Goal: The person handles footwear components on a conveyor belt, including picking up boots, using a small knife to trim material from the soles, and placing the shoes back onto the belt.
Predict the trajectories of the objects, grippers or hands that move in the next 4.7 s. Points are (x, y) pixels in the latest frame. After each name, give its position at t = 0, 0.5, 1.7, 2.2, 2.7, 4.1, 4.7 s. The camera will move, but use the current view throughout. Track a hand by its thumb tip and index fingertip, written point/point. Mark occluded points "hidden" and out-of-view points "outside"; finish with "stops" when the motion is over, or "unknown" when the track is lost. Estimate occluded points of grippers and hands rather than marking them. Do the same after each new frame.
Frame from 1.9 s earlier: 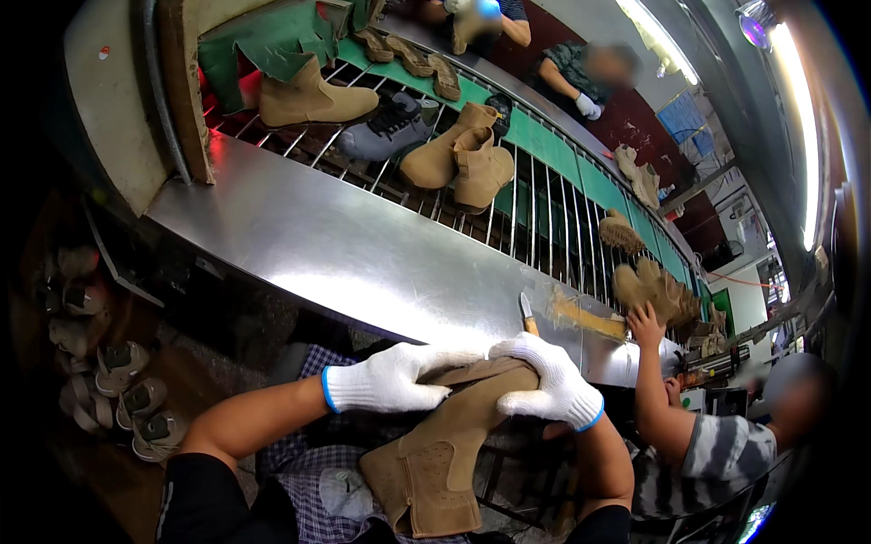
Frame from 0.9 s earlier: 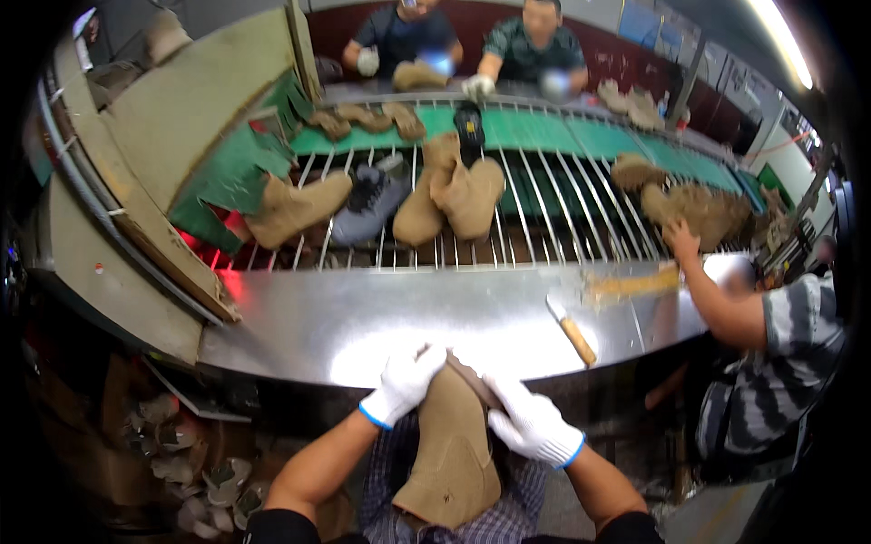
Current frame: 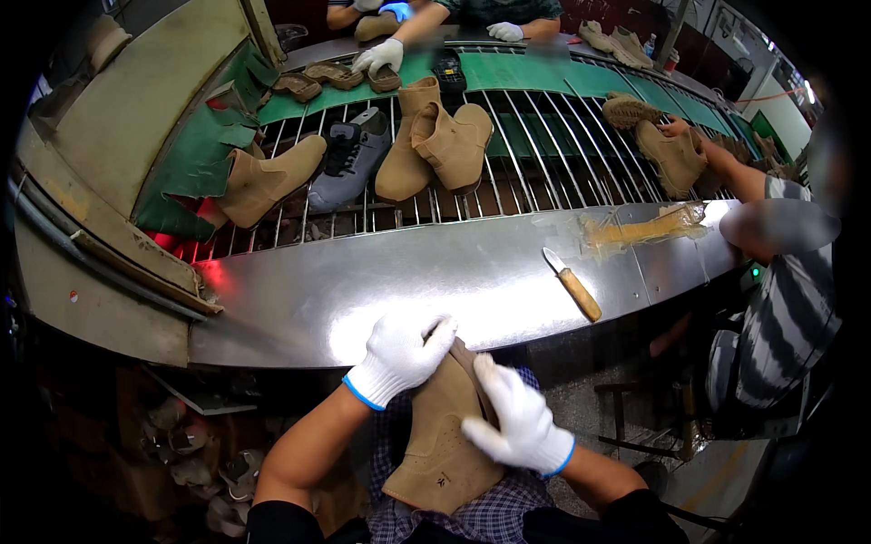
tan suede boot with sole: (444, 432) (458, 426) (462, 446) (435, 422) (373, 321) (450, 297) (503, 323)
left hand: (448, 323)/(446, 327) (432, 319)/(438, 304) (436, 335)/(445, 308) (369, 351)/(404, 336) (337, 396)/(286, 276) (435, 386)/(378, 283) (471, 374)/(428, 309)
right hand: (467, 420)/(481, 357) (488, 344)/(475, 319) (457, 349)/(476, 347) (435, 454)/(468, 327) (465, 378)/(473, 296) (502, 331)/(459, 238) (527, 297)/(507, 278)

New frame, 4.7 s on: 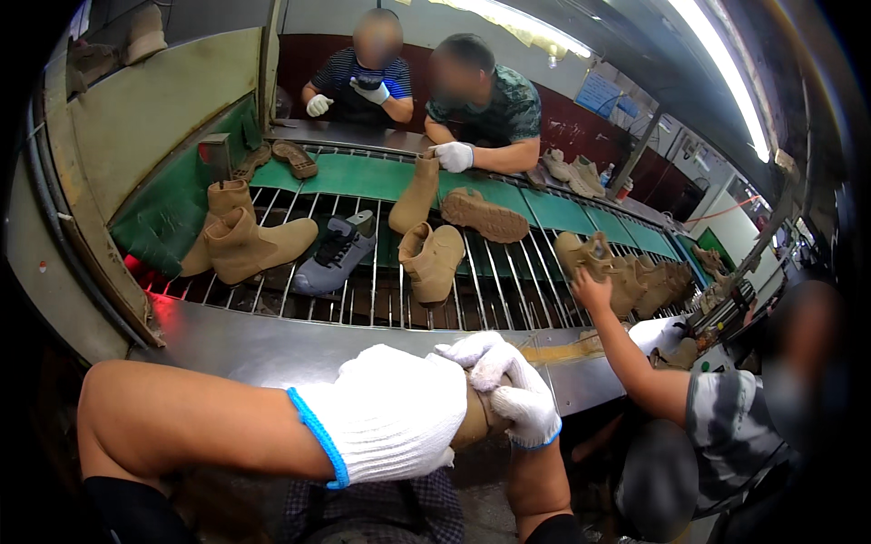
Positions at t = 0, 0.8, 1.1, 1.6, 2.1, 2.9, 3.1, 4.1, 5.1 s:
tan suede boot with sole: (472, 415) (316, 400) (376, 417) (377, 417) (374, 392) (378, 400) (373, 398) stops
small wooden-handled knife: hidden (524, 375) (402, 409) (395, 410) (354, 432) (384, 372) (385, 372) (424, 371) (414, 355)
left hand: (447, 450)/(415, 400) (278, 408)/(244, 404) (351, 447)/(306, 422) (369, 437)/(329, 379) (358, 416)/(316, 373) (357, 419)/(355, 365) (350, 416)/(351, 365) (359, 406)/(366, 355) (350, 413)/(362, 370)
right hand: (491, 398)/(476, 383) (530, 393)/(528, 374) (419, 423)/(423, 403) (397, 426)/(416, 413) (363, 448)/(381, 429) (388, 371)/(389, 391) (385, 375)/(391, 391) (425, 390)/(437, 376) (418, 367)/(428, 357)

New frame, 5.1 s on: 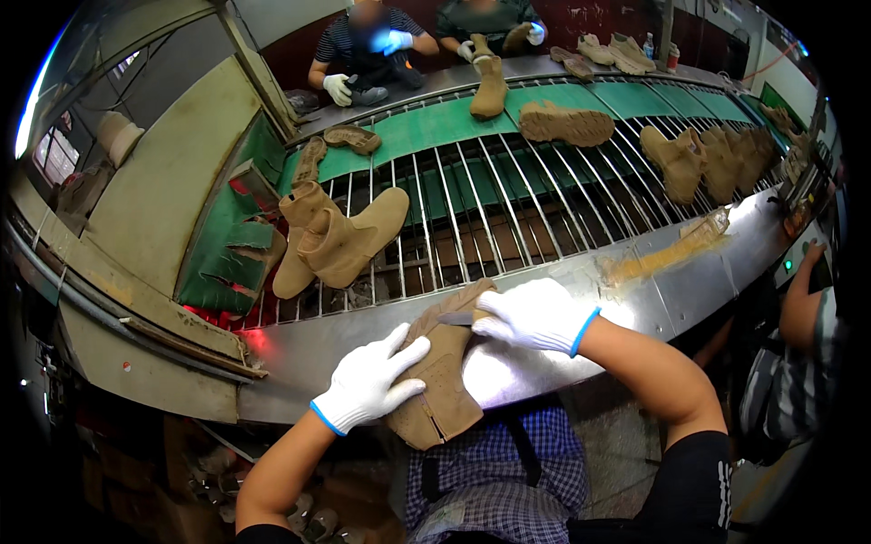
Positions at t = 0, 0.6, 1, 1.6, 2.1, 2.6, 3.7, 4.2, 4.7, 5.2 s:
tan suede boot with sole: (438, 370) (432, 380) (455, 351) (476, 366) (477, 367) (474, 364) (475, 377) (484, 372) (477, 379) (476, 385)
small wooden-handled knife: (470, 317) (586, 325) (582, 318) (481, 381) (477, 361) (467, 364) (506, 358) (539, 351) (529, 370) (528, 354)
left hand: (420, 389)/(423, 343) (485, 326)/(488, 260) (438, 370)/(410, 267) (437, 366)/(430, 319) (442, 352)/(445, 322) (438, 349)/(439, 329) (499, 340)/(494, 287) (504, 350)/(492, 284) (504, 357)/(497, 300) (513, 374)/(526, 317)
right hand: (479, 327)/(493, 311) (570, 335)/(589, 317) (569, 329)/(574, 314) (512, 396)/(503, 357) (514, 378)/(492, 341) (491, 389)/(460, 359) (495, 372)/(513, 359) (533, 362)/(534, 364) (523, 368)/(519, 364) (542, 368)/(553, 364)

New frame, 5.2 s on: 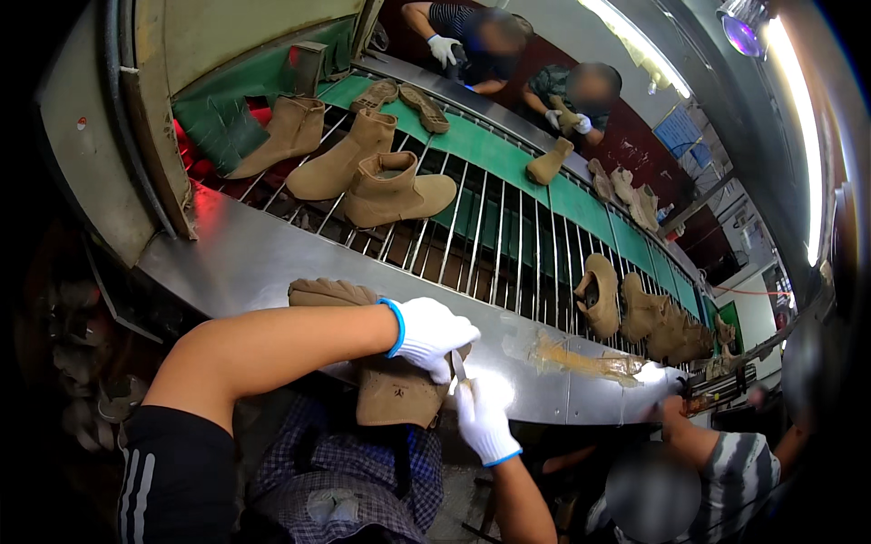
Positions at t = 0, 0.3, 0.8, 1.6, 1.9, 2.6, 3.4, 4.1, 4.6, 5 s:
tan suede boot with sole: (395, 374) (393, 367) (376, 345) (353, 355) (339, 385) (331, 430) (437, 343) (429, 345) (409, 375) (394, 340)
small wooden-handled knife: (459, 370) (488, 381) (556, 378) stops
left hand: (437, 381)/(469, 340) (423, 355)/(452, 311) (311, 262)/(314, 263) (318, 231)/(319, 257) (310, 249)/(322, 275) (374, 304)/(367, 324) (388, 450)/(359, 342) (450, 342)/(428, 254) (406, 472)/(427, 422) (417, 430)/(430, 390)
right hand: (458, 390)/(464, 392) (477, 390)/(495, 386) (451, 317)/(432, 315) (434, 374)/(423, 356) (406, 410)/(400, 383) (370, 432)/(362, 400) (445, 359)/(403, 335) (488, 393)/(410, 362) (486, 387)/(462, 365) (471, 359)/(457, 349)

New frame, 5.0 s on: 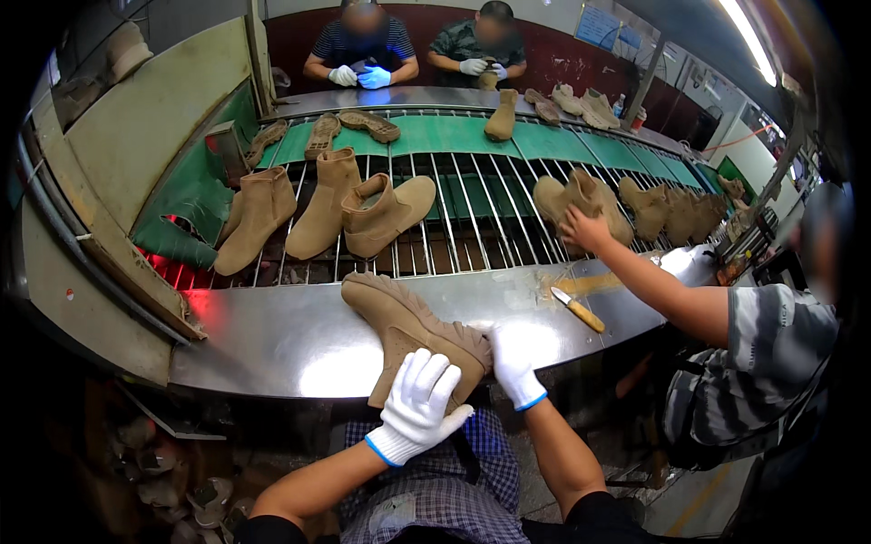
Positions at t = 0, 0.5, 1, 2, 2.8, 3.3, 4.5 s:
tan suede boot with sole: (415, 340) (405, 332) (516, 269) (535, 198) (535, 198) hidden hidden
tan rubber sole: (323, 135) (323, 135) (323, 135) (323, 135) (330, 138) (331, 112) (252, 341)
tan rubber sole: (369, 125) (369, 125) (369, 125) (369, 125) (366, 108) (424, 112) (309, 349)
left hand: (465, 412)/(456, 374) (444, 415)/(433, 378) (309, 473)/(295, 463) (307, 200)/(307, 166) (325, 173)/(318, 170) (357, 114)/(338, 106) (324, 374)/(302, 352)
right hand: (488, 329)/(473, 324) (439, 370)/(447, 325) (564, 266)/(529, 266) (444, 170)/(457, 153) (404, 157)/(400, 133) (476, 141)/(492, 110) (556, 478)/(607, 419)

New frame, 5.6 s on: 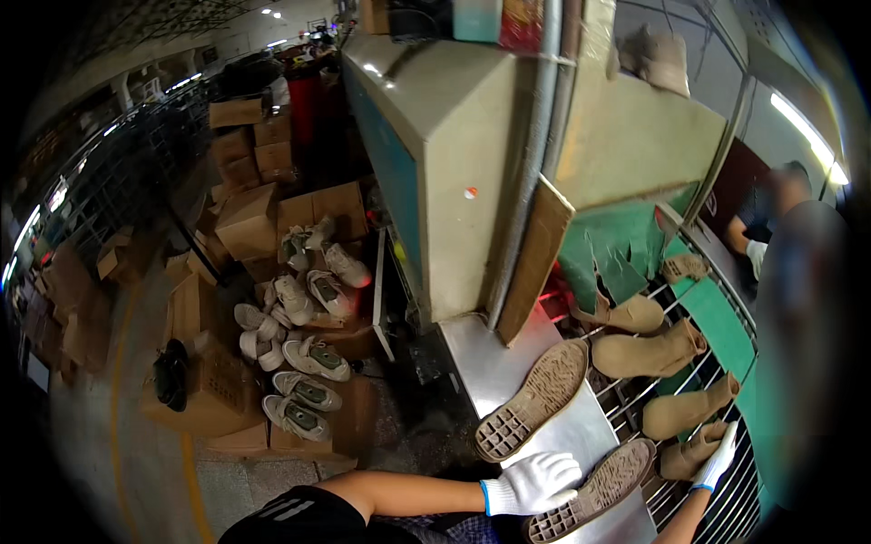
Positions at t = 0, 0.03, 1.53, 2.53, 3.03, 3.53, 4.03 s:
tan rubber sole: (593, 491) (589, 493) outside outside outside outside outside
tan suede boot upper without sole: (691, 453) (693, 450) outside outside outside outside outside
left hand: (574, 489)/(577, 469) (573, 489)/(575, 469) outside outside outside outside outside
right hand: (733, 424)/(719, 427) (734, 421)/(721, 422) outside outside outside outside outside

